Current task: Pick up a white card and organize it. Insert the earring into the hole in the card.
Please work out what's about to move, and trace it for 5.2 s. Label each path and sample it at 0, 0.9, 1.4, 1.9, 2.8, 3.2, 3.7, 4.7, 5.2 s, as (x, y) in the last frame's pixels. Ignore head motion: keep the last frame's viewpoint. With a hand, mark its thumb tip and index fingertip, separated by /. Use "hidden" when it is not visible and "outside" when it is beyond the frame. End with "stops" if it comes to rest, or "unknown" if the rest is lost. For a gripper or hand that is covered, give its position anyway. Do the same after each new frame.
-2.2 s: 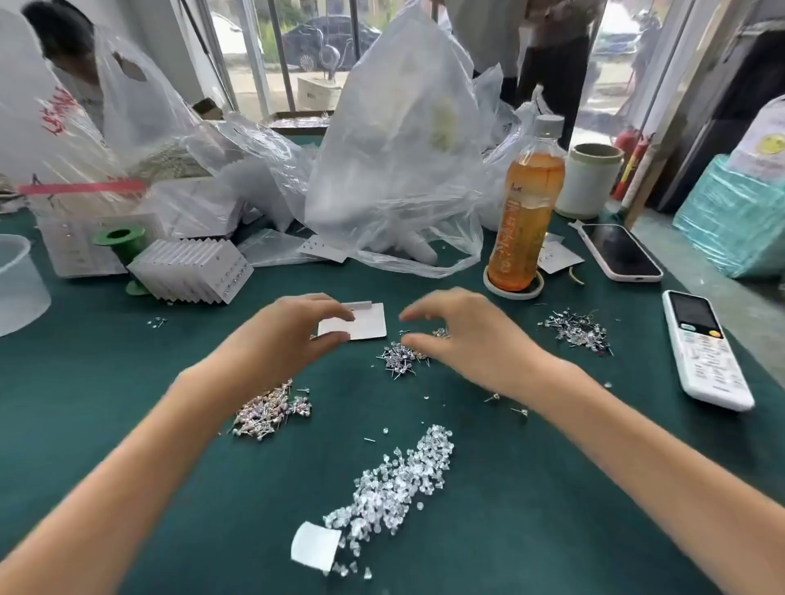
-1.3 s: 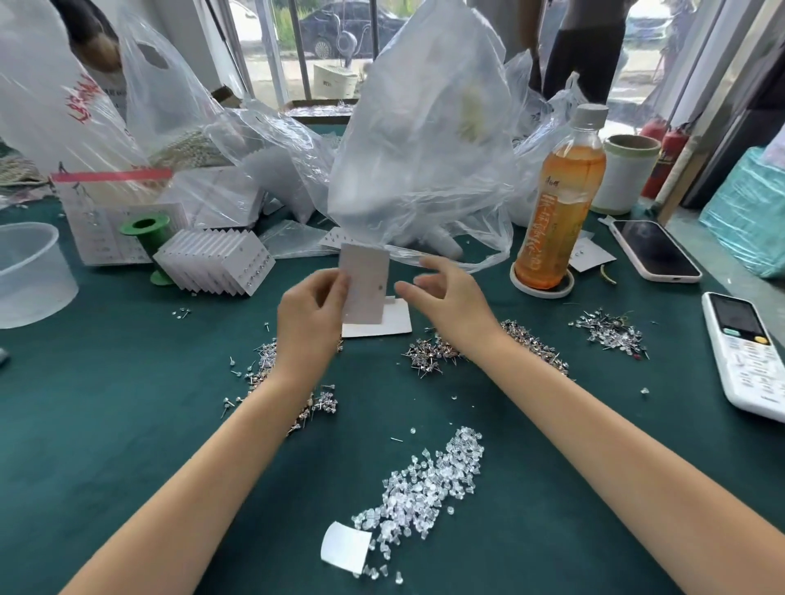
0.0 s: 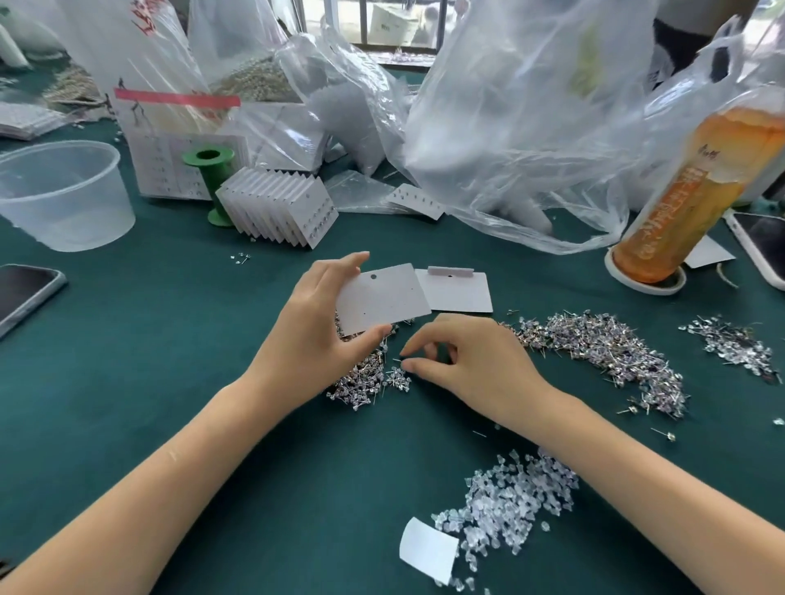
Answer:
white earring card: (381, 298) (414, 343) (397, 310) (394, 308) (427, 343) (428, 341) (443, 347) (626, 419) (612, 427)
small stud earring: (401, 359) (394, 337) (366, 313) (360, 313) (396, 341) (397, 335) (404, 341) hidden hidden
small stud earring: hidden hidden hidden (396, 377) (413, 332) (414, 332) hidden hidden hidden
left hand: (387, 329)/(369, 252) (432, 374)/(418, 272) (411, 340)/(380, 249) (403, 337)/(373, 251) (436, 376)/(424, 277) (436, 374)/(422, 275) (444, 382)/(431, 277) (514, 438)/(520, 435) (515, 450)/(524, 451)
right hand: (400, 360)/(403, 355) (409, 340)/(403, 339) (411, 340)/(423, 346) (399, 381)/(397, 384) (420, 334)/(419, 333) (431, 335)/(422, 334) (415, 337)/(414, 306) (599, 410)/(639, 417) (584, 412)/(624, 418)

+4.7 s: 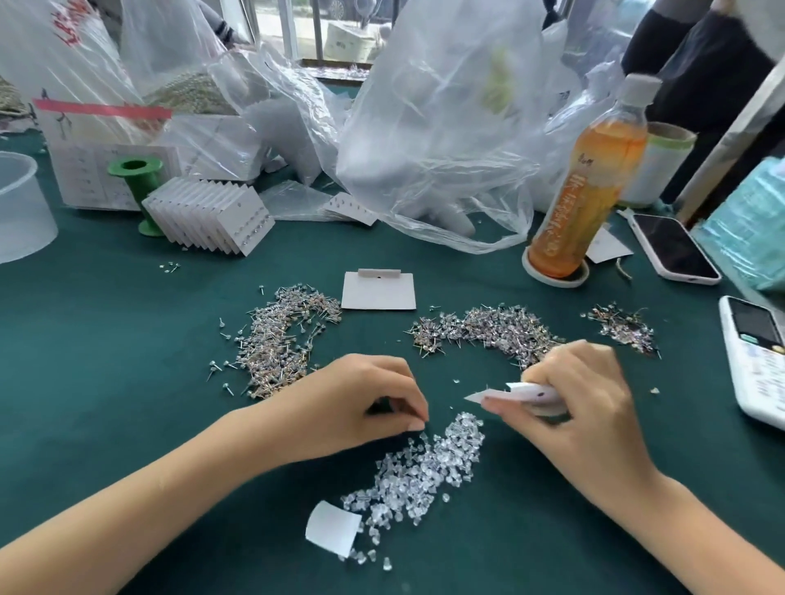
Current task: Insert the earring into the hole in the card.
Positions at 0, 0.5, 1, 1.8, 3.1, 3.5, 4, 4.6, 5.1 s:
white earring card: (515, 395) (505, 403) (493, 415) (480, 437) (477, 443) (475, 444) (479, 446) (481, 452) (484, 433)
clear plastic earring back: hidden (428, 439) (459, 386) (463, 423) hidden hidden hidden hidden hidden
left hand: (423, 421)/(430, 418) (423, 432)/(432, 432) (452, 392)/(464, 386) (460, 429)/(471, 409) (460, 425)/(468, 410) (460, 431)/(465, 417) (462, 436)/(469, 422) (465, 447)/(471, 432) (465, 431)/(469, 416)
right hand: (490, 388)/(529, 394) (479, 391)/(519, 395) (466, 403)/(508, 400) (469, 418)/(501, 414) (467, 417)/(501, 419) (470, 414)/(500, 422) (471, 413)/(499, 426) (488, 412)/(502, 432) (481, 406)/(505, 419)

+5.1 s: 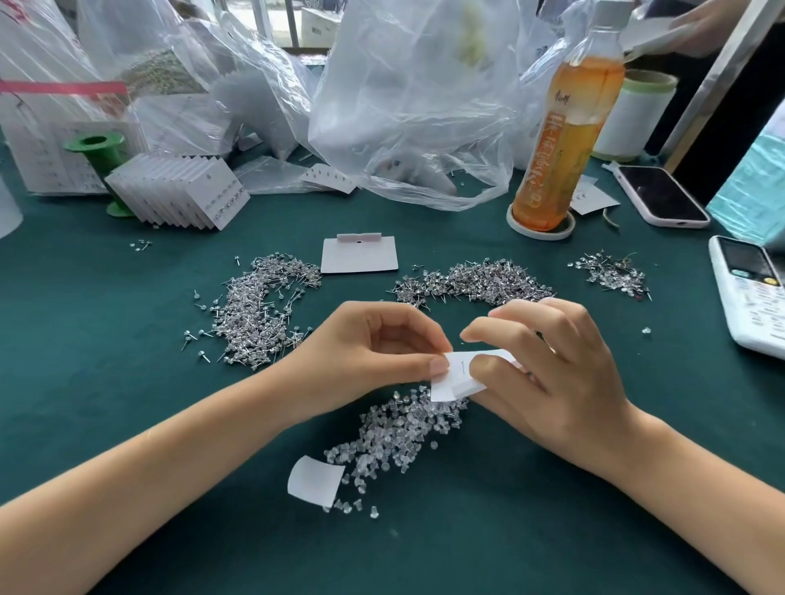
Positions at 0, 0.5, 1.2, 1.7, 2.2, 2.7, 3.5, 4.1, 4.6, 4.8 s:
white earring card: (466, 374) (463, 383) (506, 330) (498, 336) (466, 377) (462, 387) (463, 385) (461, 386) stops
clear plastic earring back: hidden hidden hidden (428, 390) (437, 353) (456, 372) stops
left hand: (446, 372)/(449, 357) (443, 379)/(448, 360) (424, 357)/(432, 352) (425, 387)/(430, 388) (430, 351)/(434, 352) (458, 362)/(460, 351) (453, 359)/(468, 358) stops
right hand: (463, 350)/(486, 356) (457, 355)/(484, 359) (477, 315)/(517, 312) (465, 325)/(506, 320) (453, 362)/(492, 349) (442, 375)/(477, 352) (439, 370)/(480, 351) (437, 372)/(476, 351) (436, 374)/(471, 351) (438, 372)/(468, 350)

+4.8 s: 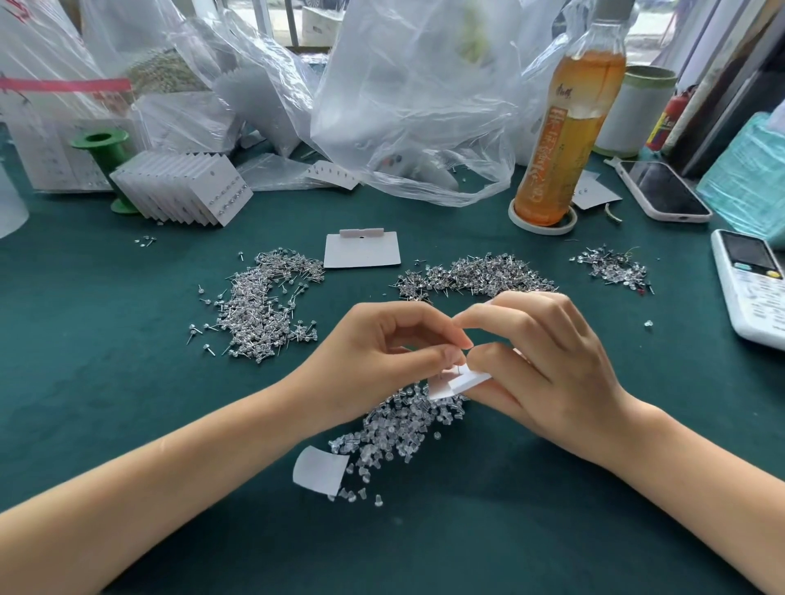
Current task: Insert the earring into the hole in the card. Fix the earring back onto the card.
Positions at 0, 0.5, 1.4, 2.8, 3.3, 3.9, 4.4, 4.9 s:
white earring card: (460, 382) (462, 381) (458, 383) (479, 321) (427, 267) (269, 258) (277, 267) (306, 302)
small stud earring: hidden hidden hidden hidden (386, 270) (302, 275) (240, 278) (273, 305)
small stud earring: hidden hidden hidden hidden (402, 269) (317, 271) (255, 273) (289, 303)
small stud earring: hidden hidden hidden hidden hidden hidden (302, 334) (318, 297)
left hand: (454, 356)/(465, 350) (455, 359)/(466, 355) (455, 364)/(463, 351) (441, 345)/(450, 342) (393, 287)/(368, 235) (279, 291)/(249, 206) (284, 302)/(258, 219) (315, 337)/(303, 243)
right hand: (439, 363)/(469, 342) (442, 362)/(479, 345) (440, 361)/(476, 345) (447, 319)/(480, 303) (446, 277)/(444, 275) (304, 292)/(323, 299) (302, 335)/(307, 337) (324, 300)/(321, 302)

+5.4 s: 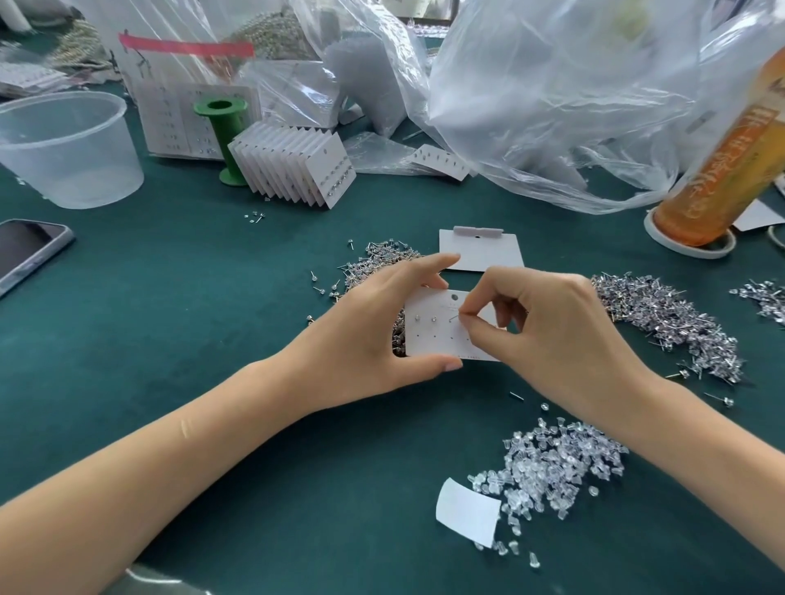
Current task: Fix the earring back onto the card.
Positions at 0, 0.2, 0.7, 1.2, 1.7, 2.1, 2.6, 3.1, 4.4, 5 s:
white earring card: (451, 325) (452, 325) (424, 278) (422, 278) (448, 310) (450, 311) (462, 307) (570, 330) (697, 349) (627, 419)
small stud earring: (417, 320) (418, 319) (386, 281) (384, 280) (408, 303) (412, 305) (417, 303) (516, 321) (635, 335) hidden
small stud earring: (433, 320) (434, 320) (400, 277) (399, 277) (424, 304) (429, 306) (434, 302) (536, 322) (657, 342) hidden
small stud earring: (457, 315) (451, 320) (416, 274) (415, 276) (440, 305) (445, 307) (452, 303) (556, 323) hidden hidden
small stud earring: hidden hidden hidden (430, 349) (470, 294) (465, 303) (470, 303) hidden hidden hidden
clear plastic earring back: hidden hidden hidden hidden hidden hidden hidden hidden (561, 430) (584, 361)
left hand: (460, 361)/(455, 254) (460, 360)/(455, 253) (431, 309)/(407, 218) (430, 310)/(408, 219) (449, 343)/(441, 240) (455, 345)/(446, 242) (467, 343)/(450, 243) (572, 373)/(564, 248) (558, 430)/(577, 430) (576, 369)/(583, 358)
right hand: (468, 320)/(468, 322) (464, 328)/(460, 327) (445, 348)/(446, 350) (432, 350)/(430, 350) (480, 305)/(478, 301) (478, 311)/(476, 308) (492, 278)/(504, 245) (581, 322)/(533, 322) (698, 353)/(689, 323) (631, 402)/(623, 407)

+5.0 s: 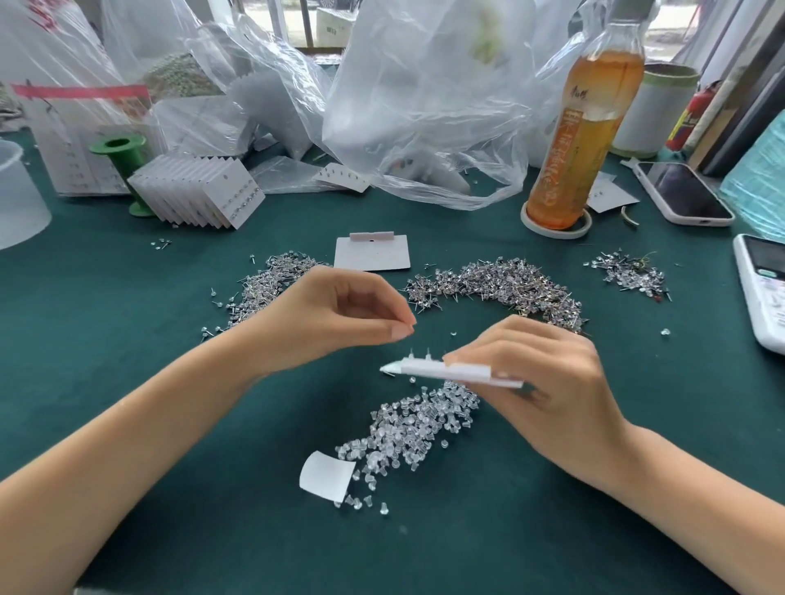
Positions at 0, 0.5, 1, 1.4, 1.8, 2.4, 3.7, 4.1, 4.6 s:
white earring card: (451, 373) (428, 400) (427, 403) (427, 403) (429, 401) (423, 412) (485, 317) (479, 327) (472, 325)
clear plastic earring back: (413, 329) (430, 373) (428, 375) (429, 377) (429, 370) (427, 382) hidden hidden hidden
left hand: (406, 336)/(414, 327) (425, 372)/(437, 358) (426, 374)/(436, 356) (426, 373)/(436, 359) (426, 368)/(437, 347) (424, 377)/(440, 353) (423, 317)/(430, 333) (432, 327)/(435, 351) (424, 323)/(430, 346)
right hand: (452, 358)/(450, 364) (452, 361)/(443, 379) (451, 357)/(439, 380) (454, 356)/(439, 380) (455, 354)/(441, 380) (446, 368)/(420, 381) (474, 320)/(481, 293) (483, 313)/(462, 330) (481, 326)/(458, 320)

